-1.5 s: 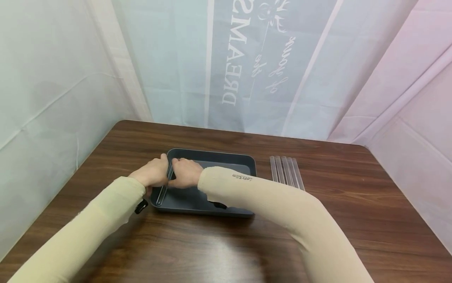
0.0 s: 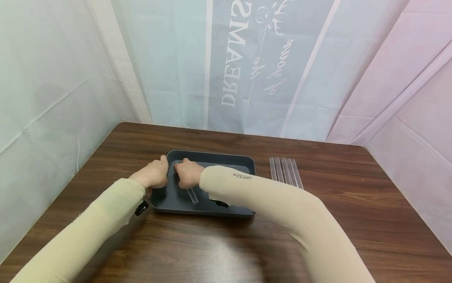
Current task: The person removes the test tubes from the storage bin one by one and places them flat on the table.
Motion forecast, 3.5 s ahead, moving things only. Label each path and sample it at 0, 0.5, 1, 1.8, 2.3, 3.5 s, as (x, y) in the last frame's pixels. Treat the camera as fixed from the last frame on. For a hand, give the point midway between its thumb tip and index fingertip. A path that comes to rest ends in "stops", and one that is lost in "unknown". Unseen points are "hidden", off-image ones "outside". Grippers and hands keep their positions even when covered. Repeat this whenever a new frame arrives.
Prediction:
clear test tube: (186, 184) (192, 180) (200, 178) (222, 168) (237, 163) (265, 166)
right hand: (179, 178) (183, 172) (191, 169) (217, 159) (233, 155) (264, 157)

